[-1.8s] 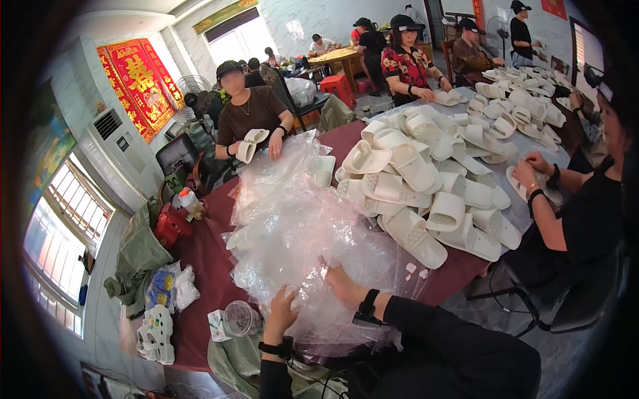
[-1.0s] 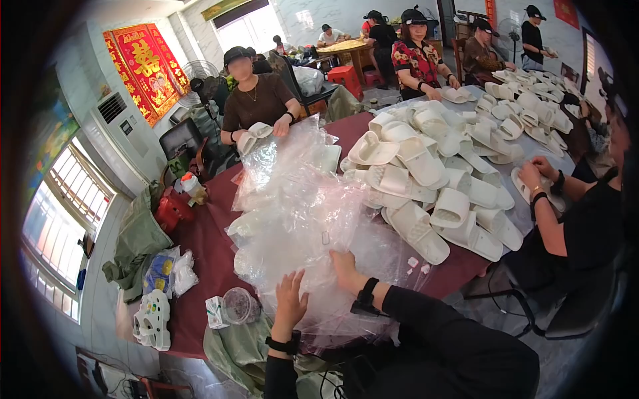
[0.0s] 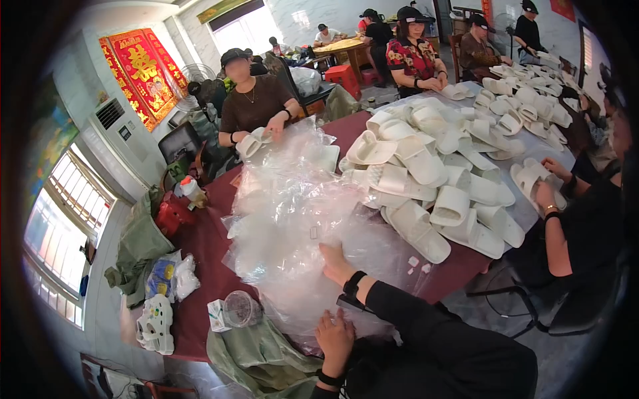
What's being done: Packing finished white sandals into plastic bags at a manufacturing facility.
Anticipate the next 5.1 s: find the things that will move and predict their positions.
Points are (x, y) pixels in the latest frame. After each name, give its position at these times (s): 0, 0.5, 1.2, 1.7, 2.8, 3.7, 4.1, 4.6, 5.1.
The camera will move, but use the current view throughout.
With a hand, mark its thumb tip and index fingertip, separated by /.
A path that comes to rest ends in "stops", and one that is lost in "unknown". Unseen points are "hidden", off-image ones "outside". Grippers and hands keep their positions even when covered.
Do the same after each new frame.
stack of clear plastic bags: (310, 254) (332, 274) (348, 261) (344, 252) (334, 267) (342, 279) (343, 256) (348, 275) (349, 279)
left hand: (351, 322)/(341, 310) (347, 337)/(339, 326) (300, 333)/(290, 319) (350, 312)/(332, 306) (313, 300)/(319, 295) (289, 299)/(295, 290) (303, 295)/(300, 281) (316, 301)/(310, 295) (322, 311)/(312, 304)
right hand: (322, 242)/(324, 237) (382, 253)/(380, 253) (392, 241)/(387, 238) (360, 264)/(349, 267) (346, 339)/(334, 338) (372, 315)/(360, 294) (360, 303)/(345, 282) (371, 319)/(361, 298) (375, 327)/(367, 307)

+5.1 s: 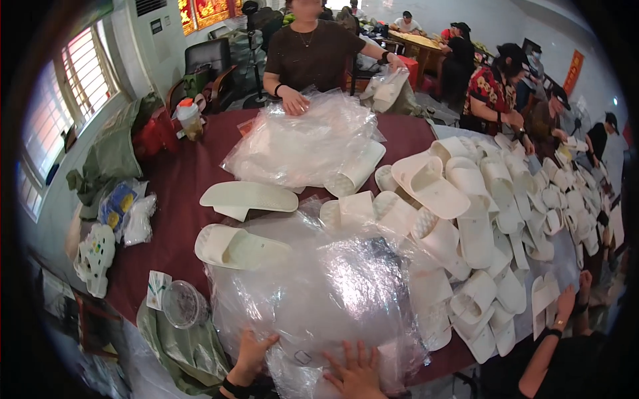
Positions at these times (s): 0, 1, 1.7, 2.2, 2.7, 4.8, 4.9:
white slide sandal: (243, 248) (243, 248) (243, 248) (243, 248) (243, 248) (264, 294) (267, 293)
white slide sandal: (250, 198) (250, 198) (250, 198) (248, 197) (248, 203) (338, 280) (329, 297)
left hand: (278, 337)/(269, 322) (261, 314)/(241, 277) (240, 245)/(240, 212) (241, 230)/(243, 220) (235, 224)/(234, 223) (288, 289)/(289, 273) (284, 286)/(286, 270)

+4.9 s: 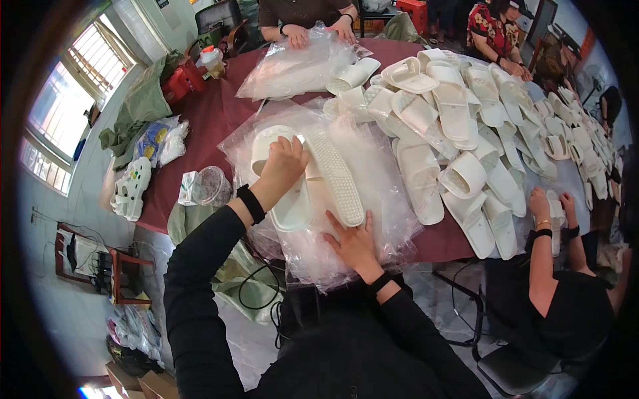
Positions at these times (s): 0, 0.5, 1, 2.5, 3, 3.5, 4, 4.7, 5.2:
white slide sandal: (282, 180) (265, 194) (265, 194) (265, 194) (265, 194) (265, 194) (265, 194) (256, 194) (293, 154)
white slide sandal: (332, 178) (336, 177) (339, 174) (289, 191) (289, 191) (289, 191) (287, 191) (296, 187) (332, 140)
left hand: (294, 165)/(295, 152) (318, 265)/(320, 245) (331, 261)/(324, 236) (343, 269)/(330, 245) unknown
right hand: (326, 237)/(332, 211) (336, 230)/(347, 205) (359, 212)/(377, 189) (317, 175)/(316, 171) (327, 192)/(328, 187) (325, 195)/(324, 186) (308, 191)/(309, 179) (263, 198)/(275, 190) (322, 184)/(329, 163)

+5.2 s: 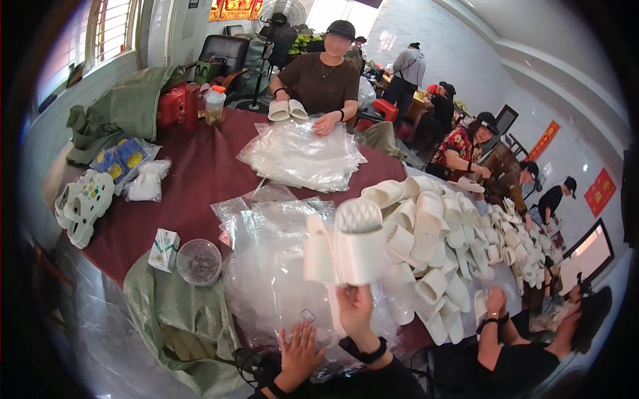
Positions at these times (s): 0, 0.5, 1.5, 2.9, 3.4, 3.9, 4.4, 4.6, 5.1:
white slide sandal: (321, 259) (337, 298) stops
white slide sandal: (357, 254) (358, 283) (344, 261) (314, 264) (301, 268) (301, 270) (301, 269) (303, 263) (368, 260)
left hand: (323, 351)/(312, 329) (321, 352)/(309, 331) (317, 342)/(306, 320) (320, 350)/(311, 329) (320, 353)/(309, 331) (322, 355)/(310, 333) (320, 349)/(309, 328) (317, 346)/(307, 325) (316, 338)/(306, 317)
right hand: (335, 288)/(345, 271) (332, 308)/(342, 288) (337, 278)/(334, 275) (308, 264)/(305, 258) (295, 250)/(294, 245) (316, 216)/(308, 220) (291, 263)/(301, 267) (292, 260)/(296, 266) (354, 255)/(349, 265)

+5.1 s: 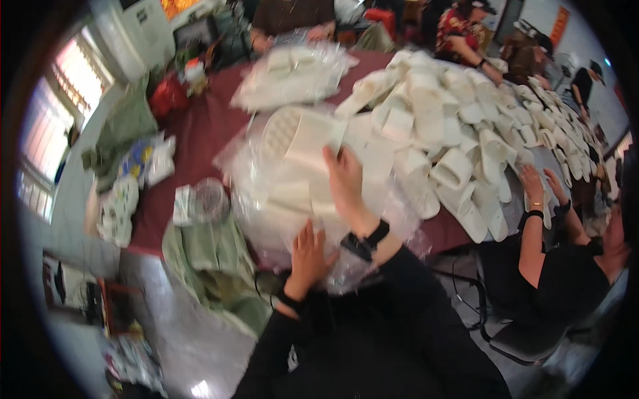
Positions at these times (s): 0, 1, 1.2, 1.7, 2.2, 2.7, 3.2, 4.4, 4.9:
white slide sandal: (305, 201) (336, 174) (324, 131) (324, 213) (338, 256) (354, 247) (400, 216) (379, 246) (403, 228)
white slide sandal: (327, 143) (310, 202) (302, 172) (336, 268) (342, 296) (351, 291) (374, 250) (376, 293) (374, 260)
left hand: (335, 252)/(320, 230) (339, 257)/(325, 235) (336, 258)/(333, 234) (327, 260)/(325, 238) (314, 248)/(318, 231) (320, 219)/(318, 205) (323, 215)/(324, 199) (312, 218)/(318, 209) (314, 221)/(326, 216)
right hand: (325, 146)/(326, 158) (319, 181)/(320, 177) (324, 162)/(320, 157) (340, 245)/(328, 237) (345, 289)/(326, 270) (382, 276)/(355, 258) (410, 253)/(406, 224) (388, 277)/(372, 266) (389, 250)/(382, 234)

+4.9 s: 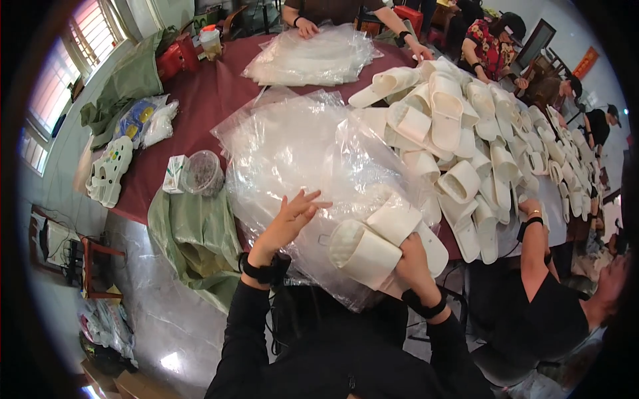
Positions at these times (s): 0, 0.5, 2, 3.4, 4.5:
white slide sandal: (407, 231) (393, 224) (381, 224) (398, 214) (398, 209)
white slide sandal: (373, 260) (360, 252) (353, 258) (352, 229) (353, 220)
clear plastic bag: hidden (328, 196) (327, 189) (346, 182) (350, 185)
left hand: (318, 209)/(331, 205) (345, 233)/(341, 199) (315, 225)/(301, 221) (328, 235)/(326, 207) (325, 228)/(331, 224)
right hand: (388, 252)/(385, 234) (372, 246)/(373, 232) (365, 244)/(361, 225) (370, 233)/(381, 224) (378, 221)/(388, 206)

